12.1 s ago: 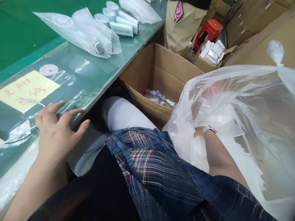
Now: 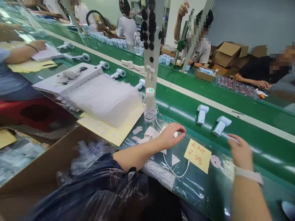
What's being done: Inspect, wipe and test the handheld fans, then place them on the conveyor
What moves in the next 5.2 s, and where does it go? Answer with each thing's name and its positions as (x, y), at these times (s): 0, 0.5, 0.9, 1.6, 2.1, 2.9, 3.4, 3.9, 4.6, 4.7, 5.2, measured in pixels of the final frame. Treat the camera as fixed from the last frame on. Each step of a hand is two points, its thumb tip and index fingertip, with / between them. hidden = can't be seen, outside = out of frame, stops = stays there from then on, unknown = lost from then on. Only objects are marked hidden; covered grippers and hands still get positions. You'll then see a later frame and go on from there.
light blue handheld fan: (202, 114) (192, 115) (178, 136) (172, 131) (167, 133) (160, 131) (158, 137) (156, 138) (188, 150) (193, 150) (201, 163)
light blue handheld fan: (222, 125) (199, 115) (190, 143) (185, 131) (175, 133) (167, 131) (170, 135) (171, 135) (210, 160) (209, 165) (215, 173)
white charging cable: (175, 175) (175, 175) (175, 175) (172, 171) (161, 165) (162, 163) (165, 163) (161, 165) (184, 167) stops
left hand: (185, 135)/(185, 135) (188, 136)/(187, 130) (190, 139)/(195, 144) (185, 130)/(191, 134) (168, 115)/(185, 136) (161, 114)/(175, 137) (160, 126)/(175, 142) (157, 130)/(176, 145) (189, 155)/(191, 150) (189, 142)/(191, 146) (192, 167)/(190, 150)

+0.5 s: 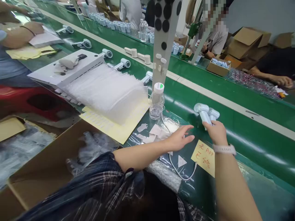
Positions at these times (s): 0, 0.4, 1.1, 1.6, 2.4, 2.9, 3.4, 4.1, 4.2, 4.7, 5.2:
light blue handheld fan: (204, 114) (193, 145) (187, 140) (181, 143) (176, 145) (182, 165) (182, 172) (218, 179) (223, 177) (238, 200) (226, 188)
light blue handheld fan: (212, 115) (205, 151) (201, 139) (193, 144) (187, 147) (194, 156) (195, 158) (229, 174) (227, 179) (234, 189) (229, 183)
white charging cable: (180, 176) (180, 176) (178, 171) (168, 168) (169, 166) (172, 167) (168, 169) (192, 171) stops
left hand: (197, 137)/(195, 129) (202, 143)/(204, 147) (196, 132)/(201, 136) (177, 114)/(195, 138) (170, 114)/(184, 139) (170, 129)/(184, 144) (166, 133)/(185, 148) (202, 163)/(201, 153) (202, 148)/(201, 149) (203, 175)/(200, 153) (204, 177)/(202, 157)
right hand: (201, 122)/(204, 124) (190, 171)/(197, 157) (193, 167)/(195, 171) (183, 165)/(180, 171) (188, 165)/(183, 170) (187, 166)/(182, 176) (189, 166)/(183, 173) (202, 178)/(212, 165) (198, 180)/(212, 168) (211, 187)/(216, 180) (210, 184)/(213, 174)

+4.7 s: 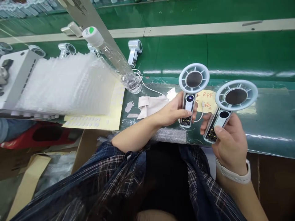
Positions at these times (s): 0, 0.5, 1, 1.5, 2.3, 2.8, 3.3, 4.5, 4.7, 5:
light blue handheld fan: (191, 93) (192, 93) (192, 94) (195, 96) (189, 95) (190, 106) (193, 108) stops
light blue handheld fan: (228, 109) (225, 107) (222, 112) (219, 113) (220, 113) (210, 118) (211, 122) (210, 121) stops
left hand: (196, 116)/(191, 99) (197, 117)/(193, 102) (197, 112)/(192, 98) (199, 114)/(197, 99) (190, 97)/(198, 100) (178, 82)/(192, 119) (184, 86)/(193, 122) (185, 87)/(192, 122) (188, 89)/(192, 122) (188, 90)/(193, 122)
right hand: (211, 124)/(215, 115) (209, 122)/(211, 112) (209, 121)/(208, 113) (207, 121)/(205, 114) (210, 122)/(208, 115) (238, 121)/(249, 101) (220, 119)/(230, 99) (219, 119)/(228, 100) (218, 121)/(224, 104) (217, 124)/(224, 108)

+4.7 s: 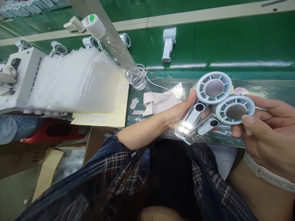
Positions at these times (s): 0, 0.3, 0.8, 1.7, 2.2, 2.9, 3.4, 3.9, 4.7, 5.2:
light blue handheld fan: (204, 103) (204, 104) (203, 104) (205, 105) (204, 105) (204, 106) (204, 106) (208, 96) (202, 92) (211, 89)
light blue handheld fan: (222, 118) (221, 120) (220, 121) (217, 119) (216, 120) (215, 121) (215, 121) (230, 100) (237, 110) (246, 105)
left hand: (198, 82)/(202, 119) (199, 84)/(203, 119) (195, 84)/(203, 118) (203, 90)/(200, 120) (205, 92)/(198, 119) (203, 89)/(199, 119) (199, 88)/(198, 119) (206, 115)/(205, 104) (216, 107)/(199, 92) (202, 98)/(199, 91)
right hand: (233, 118)/(241, 98) (232, 121)/(240, 103) (231, 122)/(238, 105) (226, 119)/(232, 111) (226, 119)/(230, 109) (222, 120)/(229, 112) (223, 120)/(230, 110) (201, 125)/(208, 112) (246, 112)/(219, 115) (243, 112)/(230, 103)

